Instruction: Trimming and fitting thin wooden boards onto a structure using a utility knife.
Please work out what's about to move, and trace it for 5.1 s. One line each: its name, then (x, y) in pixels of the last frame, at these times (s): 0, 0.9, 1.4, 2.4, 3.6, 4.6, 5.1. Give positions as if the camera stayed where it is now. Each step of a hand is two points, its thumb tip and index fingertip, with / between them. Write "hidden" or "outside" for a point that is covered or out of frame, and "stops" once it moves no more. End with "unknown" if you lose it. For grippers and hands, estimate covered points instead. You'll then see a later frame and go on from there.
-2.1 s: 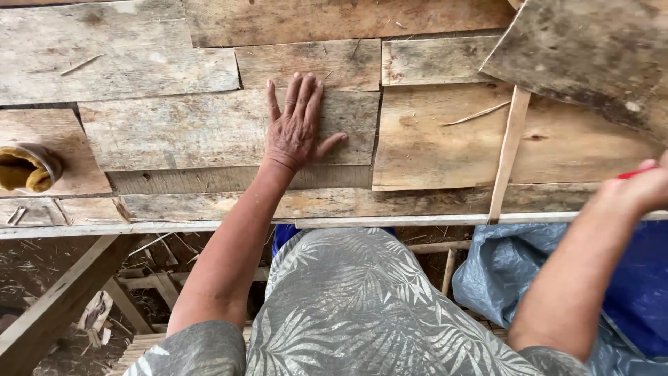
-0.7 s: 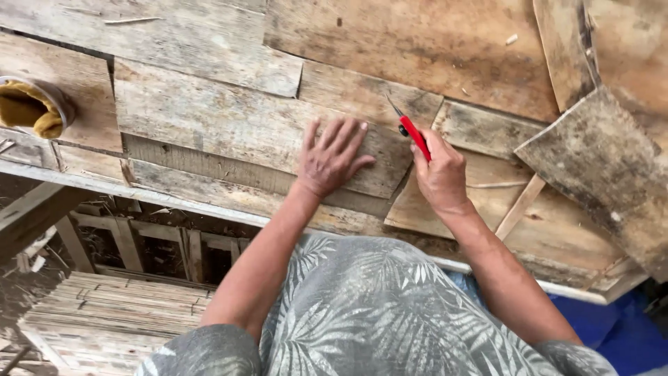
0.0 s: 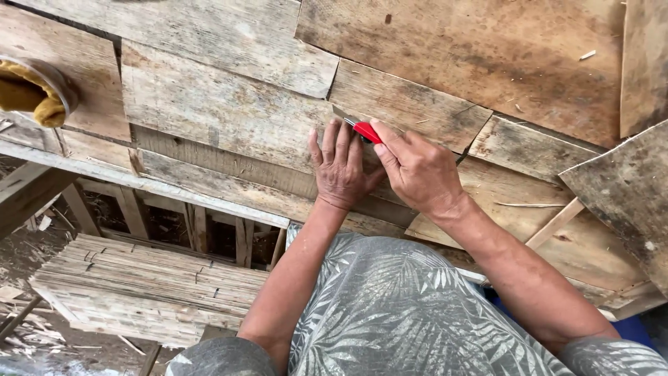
red utility knife: (364, 129) (358, 125) (374, 129) (415, 150) (482, 180) (435, 142) outside
thin pale veneer sliver: hidden hidden hidden hidden (410, 135) (393, 123) outside
left hand: (394, 165)/(359, 130) (378, 157)/(360, 136) (392, 163)/(359, 129) (398, 162)/(365, 114) (397, 161)/(362, 114) (401, 165)/(361, 113) (403, 162)/(362, 112)
right hand: (379, 148)/(371, 127) (371, 143)/(365, 120) (387, 149)/(382, 130) (429, 169)/(425, 147) (498, 203)/(493, 181) (445, 157)/(450, 151) outside

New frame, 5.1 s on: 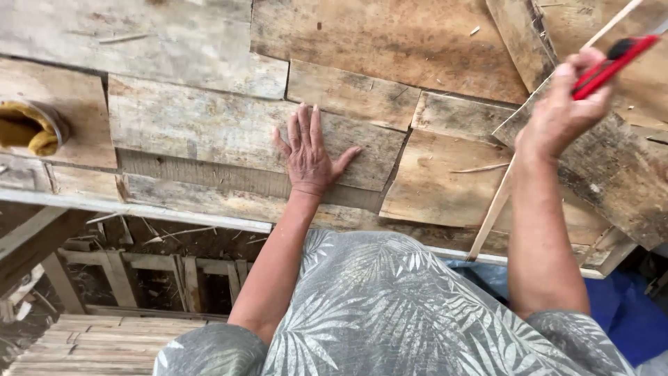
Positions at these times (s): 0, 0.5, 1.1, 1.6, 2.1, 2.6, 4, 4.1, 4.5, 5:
red utility knife: (616, 63) (379, 105) (353, 96) (349, 107) (422, 110) (413, 142) (595, 207) (602, 205) outside (545, 181)
long dark-speckled veneer board: (611, 172) (611, 172) (611, 172) (611, 172) (611, 172) (611, 172) (600, 165) (602, 165) outside hidden
wide pale grey veneer board: (250, 133) (251, 130) (246, 131) (245, 132) (251, 131) (254, 132) (269, 138) stops
left hand: (360, 149)/(315, 109) (361, 152)/(316, 106) (359, 151)/(317, 107) (357, 151)/(318, 109) (356, 145)/(315, 104) (359, 146)/(316, 104) (476, 159)/(472, 131) (509, 139)/(492, 116) (602, 96)/(587, 100) (493, 120)/(502, 96)
right hand: (547, 73)/(557, 67) (395, 112)/(390, 84) (371, 105)/(360, 81) (369, 113)/(360, 91) (411, 117)/(416, 106) (424, 142)/(424, 139) (572, 198)/(575, 199) (579, 196)/(583, 196) outside (529, 180)/(545, 181)

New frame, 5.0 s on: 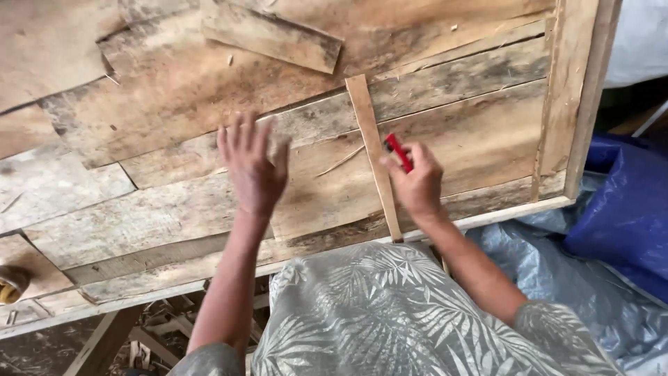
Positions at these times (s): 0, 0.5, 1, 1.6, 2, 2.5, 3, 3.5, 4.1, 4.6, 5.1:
red utility knife: (398, 153) (466, 117) (369, 134) (370, 138) (366, 148) (365, 149) (370, 152) (371, 155) (340, 169) (473, 188) (307, 58)
narrow tan wooden slat: (374, 157) (419, 80) (435, 57) (457, 24) outside stops
short brown veneer offcut: (273, 37) (273, 37) (273, 37) (273, 37) (273, 37) (273, 37) (273, 37) (273, 37) (273, 37) (273, 37) (253, 61)
wide tan veneer board: (407, 157) (407, 157) (412, 164) (409, 167) (405, 173) (398, 169) (408, 163) (401, 153) (390, 163) (382, 169) (382, 169)
left hand: (286, 133)/(269, 113) (296, 171)/(272, 153) (271, 212)/(268, 212) (274, 216)/(276, 219) (274, 218)/(269, 217) (322, 166)/(317, 154) (318, 188)/(306, 173) (252, 208)/(238, 196) (281, 218)/(273, 202) (263, 249)/(249, 241) (241, 337)/(236, 330)
right hand: (380, 158)/(399, 152) (445, 131)/(455, 120) (371, 135)/(371, 128) (367, 136)/(367, 129) (376, 139)/(367, 131) (377, 143)/(369, 136) (370, 150)/(373, 140) (369, 156)/(373, 146) (347, 164)/(345, 163) (460, 184)/(466, 180) (312, 68)/(312, 35)

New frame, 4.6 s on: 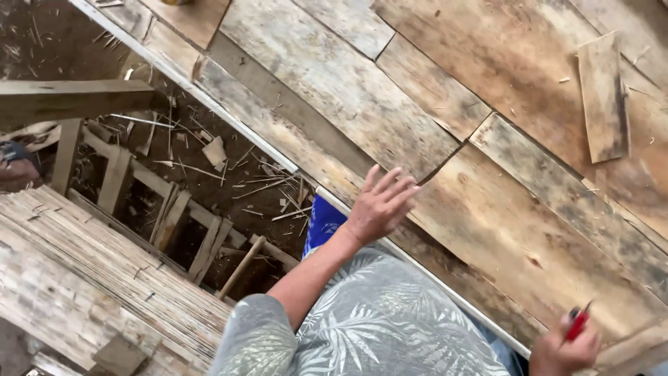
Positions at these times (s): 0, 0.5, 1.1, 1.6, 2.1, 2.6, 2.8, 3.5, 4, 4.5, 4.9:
red utility knife: (577, 323) (596, 132) (586, 173) (290, 160) (377, 180) (592, 218) (658, 219) outside outside outside (578, 180)
long dark-speckled veneer board: hidden outside outside outside outside outside outside outside outside outside (390, 91)
short brown veneer offcut: (603, 97) (590, 95) (572, 139) (258, 126) (365, 140) (620, 186) outside outside outside outside hidden
left hand: (412, 204)/(417, 188) (255, 238)/(253, 228) (174, 182)/(175, 175) (249, 153)/(257, 147) (286, 156)/(302, 145) (397, 38)/(399, 29) outside outside outside outside (239, 54)/(232, 56)
right hand: (569, 311)/(576, 313) (581, 139)/(634, 127) (563, 161)/(576, 167) (276, 170)/(287, 148) (355, 184)/(367, 173) (567, 197)/(565, 207) (629, 202)/(624, 210) outside outside (657, 166)/(662, 170) (554, 175)/(556, 173)

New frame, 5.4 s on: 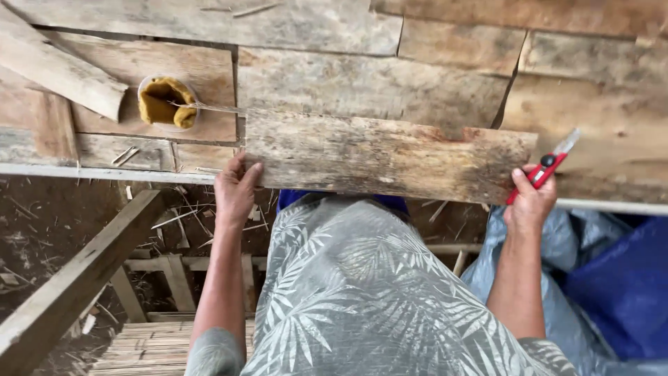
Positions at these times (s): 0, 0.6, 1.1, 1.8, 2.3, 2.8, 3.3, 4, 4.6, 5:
red utility knife: (543, 170) (579, 191) (535, 191) (525, 190) (504, 178) (524, 178) (437, 173) (448, 172) (545, 151) (566, 125)
long dark-speckled veneer board: (388, 159) (383, 189) (360, 193) (367, 188) (351, 169) (346, 142) (318, 77) (332, 96) (380, 112) (399, 118)
left hand: (260, 168)/(259, 157) (227, 175)/(228, 172) (221, 180)/(215, 156) (192, 221)/(223, 203) (232, 191)/(210, 182) (227, 171)/(222, 169) (263, 33)/(187, 20) (251, 42)/(227, 28) (243, 96)/(224, 79) (276, 132)/(270, 120)
right hand: (517, 171)/(532, 169) (530, 191)/(537, 183) (493, 196)/(504, 188) (490, 197)/(499, 194) (475, 184)/(481, 179) (484, 179)/(497, 178) (408, 185)/(414, 182) (422, 184)/(427, 178) (517, 166)/(521, 157) (538, 138)/(544, 130)

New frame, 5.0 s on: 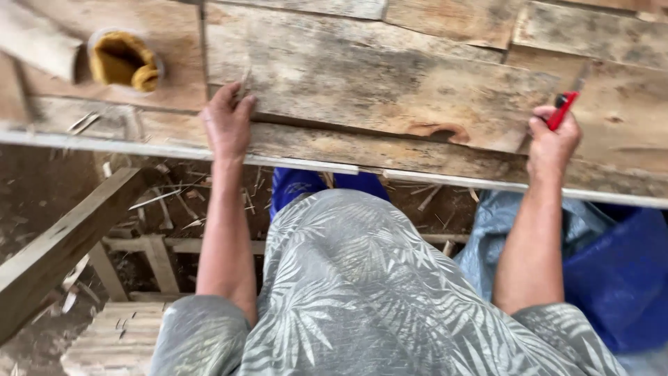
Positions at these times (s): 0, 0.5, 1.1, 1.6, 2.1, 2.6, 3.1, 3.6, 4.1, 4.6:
red utility knife: (563, 108) (485, 134) (331, 85) (205, 51) (206, 49) (232, 55) (283, 73) (331, 85) (331, 88) (351, 93)
long dark-speckled veneer board: (388, 89) (330, 110) (328, 103) (329, 109) (332, 108) (332, 109) (328, 106) stops
left hand: (254, 98)/(248, 83) (234, 107)/(194, 89) (301, 106)/(249, 72) (293, 117)/(261, 82) (289, 115)/(263, 87) (289, 116)/(257, 86) (301, 109)/(250, 77) (301, 108)/(248, 76) stops
right hand: (532, 121)/(539, 112) (461, 150)/(466, 140) (339, 100)/(333, 82) (215, 65)/(214, 47) (216, 58)/(216, 44) (241, 64)/(244, 52) (288, 82)/(293, 69) (339, 94)/(340, 82) (342, 98)/(337, 83) (359, 103)/(359, 91)

